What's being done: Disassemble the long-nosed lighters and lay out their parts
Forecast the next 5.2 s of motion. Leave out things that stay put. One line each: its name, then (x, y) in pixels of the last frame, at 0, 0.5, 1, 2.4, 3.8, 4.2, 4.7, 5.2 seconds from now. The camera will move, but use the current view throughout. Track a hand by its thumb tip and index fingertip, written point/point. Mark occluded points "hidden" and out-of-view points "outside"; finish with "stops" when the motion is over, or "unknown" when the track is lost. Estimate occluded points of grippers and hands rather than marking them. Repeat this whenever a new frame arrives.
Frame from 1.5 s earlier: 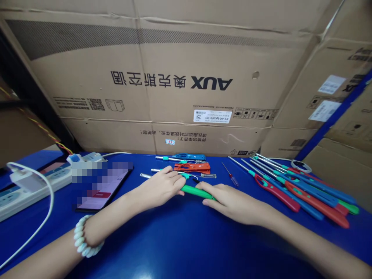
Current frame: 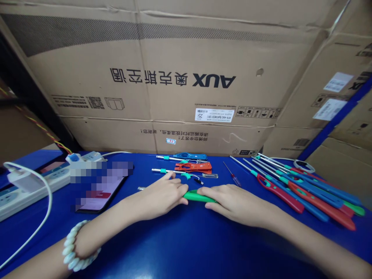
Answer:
green lighter casing half (cover): (199, 196) (202, 197) (222, 181) (196, 207) (196, 193) (195, 189) stops
green lighter casing half (base): (199, 200) (202, 200) (222, 185) (192, 215) (199, 215) (199, 215) (199, 215) (198, 211)
metal lighter nozzle tube with wires: (144, 189) (147, 185) (183, 177) hidden (168, 208) stops
left hand: (189, 200)/(181, 201) (192, 198)/(182, 197) (179, 181)/(170, 182) (181, 216)/(185, 218) (185, 198)/(189, 198) (181, 194)/(188, 193) (186, 198)/(195, 196) (187, 200)/(189, 201)
right hand: (205, 207)/(198, 202) (208, 205)/(200, 205) (225, 191)/(213, 181) (198, 216)/(193, 209) (218, 189)/(215, 193) (214, 186)/(216, 191) (207, 187)/(205, 192) (207, 212)/(207, 206)

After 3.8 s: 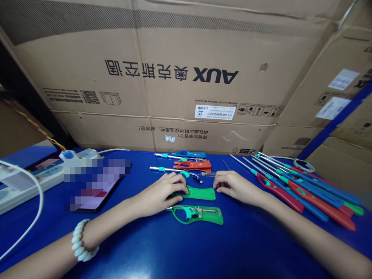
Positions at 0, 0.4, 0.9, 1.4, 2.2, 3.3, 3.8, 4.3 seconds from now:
green lighter casing half (base): (198, 215) (198, 215) (198, 215) (197, 211) (197, 204) (194, 207) (195, 206) (194, 203)
metal lighter nozzle tube with wires: (167, 208) (167, 208) (167, 208) (167, 208) (167, 208) (170, 202) (171, 198) (146, 187)
clear lighter fuel tank: (208, 211) (208, 211) (208, 211) (205, 206) (205, 201) stops
left hand: (184, 198)/(188, 197) (180, 193)/(186, 193) (184, 198)/(194, 195) (185, 199)/(187, 201) (185, 218)/(187, 215) (170, 203)/(172, 204) (171, 196)/(174, 200) (172, 190)/(174, 195)
right hand: (217, 188)/(215, 193) (214, 185)/(215, 190) (206, 187)/(204, 191) (206, 212)/(206, 206) (214, 196)/(212, 201) (206, 207)/(206, 209) stops

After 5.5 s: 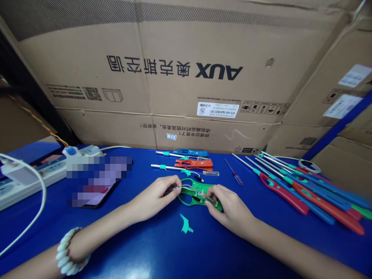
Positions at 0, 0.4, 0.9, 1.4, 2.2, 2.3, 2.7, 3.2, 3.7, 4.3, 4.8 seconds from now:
metal lighter nozzle tube with wires: (173, 188) (174, 187) (172, 188) (142, 204) (140, 204) (139, 204) stops
clear lighter fuel tank: (209, 200) (209, 200) (209, 199) (207, 198) (204, 196) (204, 195) (205, 195) (202, 196) (203, 197) (212, 190) (205, 202)
left hand: (183, 188)/(179, 194) (183, 186)/(178, 194) (180, 187)/(179, 193) (187, 197)/(187, 199) (189, 193)/(187, 196) (187, 191)/(187, 194) (191, 215)/(191, 214) (187, 195)/(184, 202) (187, 198)/(183, 206) (188, 198)/(193, 195) (197, 201)/(196, 216)
right hand: (209, 201)/(209, 202) (209, 201)/(208, 202) (209, 200)/(210, 201) (206, 200)/(206, 202) (205, 198)/(203, 197) (205, 197)/(203, 196) (206, 195)/(203, 195) (206, 196)/(203, 196) (207, 197)/(202, 196) (213, 190)/(209, 188) (209, 202)/(207, 204)

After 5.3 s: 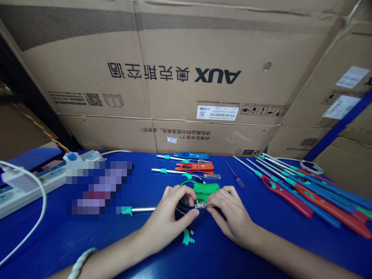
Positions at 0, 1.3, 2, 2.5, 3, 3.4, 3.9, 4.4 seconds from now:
clear lighter fuel tank: (205, 205) (205, 206) (205, 207) (205, 207) (204, 209) (205, 214) (205, 215) (205, 209)
left hand: (197, 208)/(196, 203) (199, 207)/(198, 207) (199, 205)/(197, 207) (199, 204)/(197, 207) (194, 199)/(201, 202) (198, 209)/(201, 218) (199, 211)/(199, 221) (191, 198)/(194, 211)
right hand: (211, 206)/(208, 209) (208, 207)/(206, 210) (208, 209)/(204, 210) (208, 210)/(204, 211) (209, 211)/(204, 208) (215, 213)/(203, 210) (215, 217)/(202, 213) (209, 213)/(201, 204)

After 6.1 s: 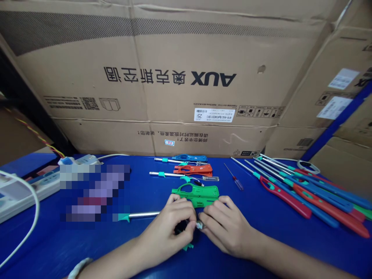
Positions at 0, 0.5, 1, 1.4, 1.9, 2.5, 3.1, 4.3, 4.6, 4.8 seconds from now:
green lighter casing half (cover): (196, 191) (196, 191) (196, 191) (196, 191) (196, 191) (196, 191) (203, 192) (199, 190) (201, 198) (200, 203)
clear lighter fuel tank: (201, 225) (201, 236) (216, 214) (228, 186) (226, 186) stops
left hand: (195, 220)/(191, 234) (192, 236)/(188, 243) (201, 200)/(198, 211) (210, 190)/(209, 189) (204, 185)/(204, 189) (207, 189)/(207, 193) (199, 191)/(200, 190) (187, 191)/(183, 194) (186, 200)/(184, 204) (185, 208)/(182, 208)
right hand: (203, 225)/(201, 221) (202, 234)/(207, 240) (209, 215)/(209, 216) (223, 187)/(228, 194) (221, 188)/(230, 196) (220, 189)/(227, 197) (220, 188)/(229, 197) (219, 188)/(227, 196) stops

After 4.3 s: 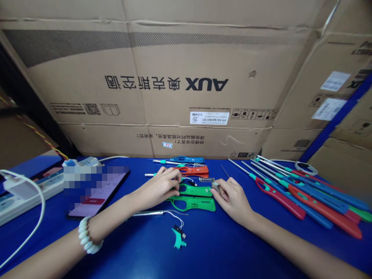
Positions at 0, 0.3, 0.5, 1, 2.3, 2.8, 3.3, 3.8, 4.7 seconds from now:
green lighter casing half (cover): (192, 190) (193, 198) (193, 202) (195, 202) (186, 186) stops
green lighter casing half (base): (193, 204) (193, 204) (193, 204) (196, 207) (186, 190) stops
metal lighter nozzle tube with wires: (145, 214) (145, 214) (145, 214) (145, 214) (146, 212) (163, 201) (168, 195) (160, 199) (155, 194)
clear lighter fuel tank: (216, 185) (217, 185) (217, 185) (217, 185) (205, 204) (200, 202) (201, 197) hidden hidden
left hand: (182, 192)/(178, 195) (180, 200)/(178, 204) (179, 207)/(177, 208) (192, 216)/(194, 201) (157, 218)/(157, 212) (161, 200)/(161, 203) (167, 194)/(163, 198) (154, 202)/(159, 202) (150, 192)/(154, 192)
right hand: (212, 188)/(220, 197) (213, 187)/(220, 195) (212, 187)/(219, 195) (212, 187)/(221, 195) (201, 208)/(204, 204) (204, 201)/(203, 203) (205, 197)/(205, 201) (193, 227)/(186, 214) (194, 217)/(190, 210)

